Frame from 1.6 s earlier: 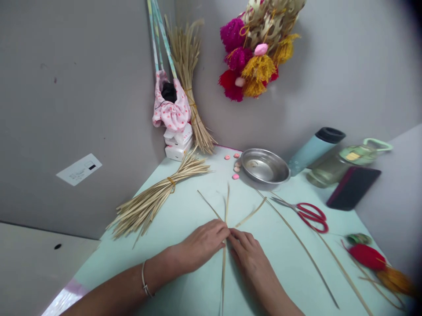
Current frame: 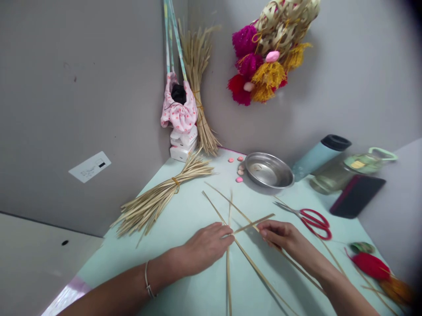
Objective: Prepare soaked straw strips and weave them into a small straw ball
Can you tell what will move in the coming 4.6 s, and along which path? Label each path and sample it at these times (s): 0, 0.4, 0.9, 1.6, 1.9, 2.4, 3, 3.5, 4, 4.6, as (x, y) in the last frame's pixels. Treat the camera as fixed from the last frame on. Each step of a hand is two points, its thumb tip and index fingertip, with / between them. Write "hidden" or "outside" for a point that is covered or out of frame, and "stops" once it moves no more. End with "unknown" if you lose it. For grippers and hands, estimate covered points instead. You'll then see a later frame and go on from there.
single straw strip: (266, 235) (262, 244) (245, 255) (245, 256) (245, 257) (247, 261) hidden hidden hidden hidden
single straw strip: (338, 264) (338, 264) (338, 264) (338, 264) (338, 264) (338, 264) (337, 252) (287, 213) (253, 225) (252, 234)
left hand: (225, 245)/(234, 242) (226, 245)/(235, 242) (229, 249)/(236, 242) (227, 252)/(233, 233) (225, 254)/(234, 233) (221, 252)/(238, 237) (235, 275)/(238, 238) stops
right hand: (259, 227)/(258, 233) (254, 236)/(254, 241) (246, 249)/(241, 248) (247, 257)/(235, 234) (247, 258)/(235, 235) (249, 258)/(233, 237) (329, 246)/(326, 247) (281, 215)/(276, 210) (251, 221)/(246, 226) (249, 226)/(240, 227)

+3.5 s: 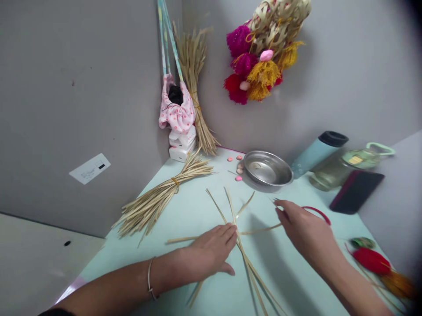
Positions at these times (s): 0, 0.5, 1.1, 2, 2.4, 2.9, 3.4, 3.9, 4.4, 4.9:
single straw strip: (284, 209) (252, 221) (250, 231) (254, 239) (261, 238) (256, 243) (255, 243) (258, 239) (261, 223) (254, 251)
right hand: (280, 212)/(275, 207) (250, 218)/(245, 224) (248, 223)/(240, 225) (258, 248)/(262, 252) (254, 244)/(258, 247) (244, 248)/(248, 249) (254, 243)/(249, 246) (263, 240)/(252, 237) (270, 226)/(258, 225) (262, 256)/(251, 247)

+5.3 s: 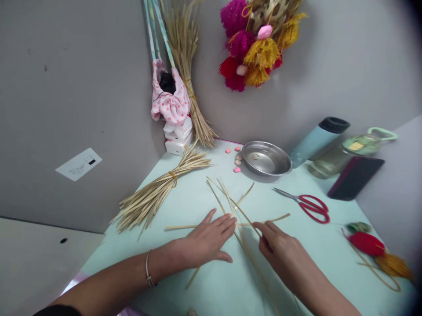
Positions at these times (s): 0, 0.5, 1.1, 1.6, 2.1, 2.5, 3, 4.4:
single straw strip: (258, 233) (256, 214) (249, 222) (247, 225) hidden hidden hidden hidden
right hand: (265, 237)/(250, 231) (266, 218)/(255, 215) (261, 225)/(249, 221) (243, 241)/(237, 228) (253, 237)/(237, 227) (255, 240)/(239, 226) (251, 240)/(239, 228) (248, 240)/(233, 222)

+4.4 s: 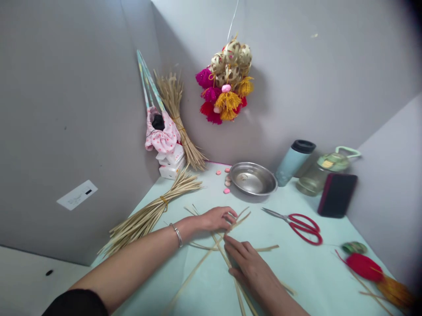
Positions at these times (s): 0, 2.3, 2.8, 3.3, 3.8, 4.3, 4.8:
left hand: (230, 230)/(238, 221) (209, 258)/(228, 238) (210, 252)/(226, 240) (213, 251)/(228, 241) (213, 257)/(229, 235) (189, 244)/(203, 226) (178, 284)/(204, 258)

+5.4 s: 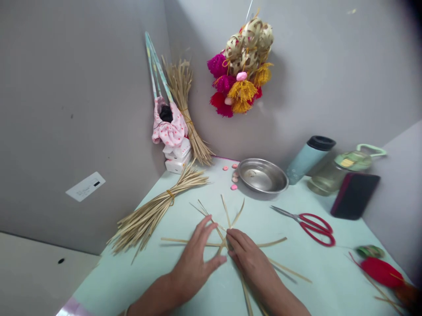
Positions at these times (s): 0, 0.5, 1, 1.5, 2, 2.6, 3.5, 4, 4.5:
woven straw strip piece: (226, 239) (225, 240) (226, 237) (226, 237) (228, 236) (234, 238) (240, 243) stops
left hand: (222, 257)/(216, 225) (213, 221)/(197, 204) (225, 221)/(227, 233) (225, 213)/(222, 201) (231, 213)/(234, 219) (227, 244)/(240, 231) (243, 271)/(245, 240) (243, 272)/(246, 239) (244, 271)/(249, 240)
right hand: (231, 248)/(223, 235) (232, 248)/(222, 236) (232, 247)/(221, 235) (233, 246)/(223, 238) (233, 246)/(224, 237) (235, 251)/(227, 252) (256, 247)/(242, 242) (260, 248)/(255, 244) (277, 257)/(263, 253)

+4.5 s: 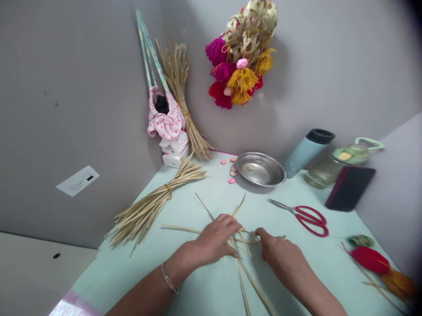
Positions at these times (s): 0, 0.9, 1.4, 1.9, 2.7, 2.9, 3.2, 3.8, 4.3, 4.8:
woven straw strip piece: (237, 236) (233, 232) (234, 233) (237, 239) (221, 188) (225, 175) (224, 173) (220, 171) (218, 172) (219, 168)
left hand: (241, 262)/(247, 232) (238, 229)/(240, 226) (236, 222)/(243, 230) (244, 231)/(253, 235) (216, 165)/(218, 168) (219, 154)/(220, 153) (216, 153)/(215, 154) (207, 154)/(207, 151) (204, 152)/(206, 152) (206, 150)/(208, 151)
right hand: (273, 248)/(259, 244) (248, 229)/(246, 228) (251, 250)/(246, 252) (280, 265)/(265, 271) (258, 202)/(263, 170) (232, 193)/(241, 153) (230, 192)/(234, 156) (234, 186)/(239, 156) unknown

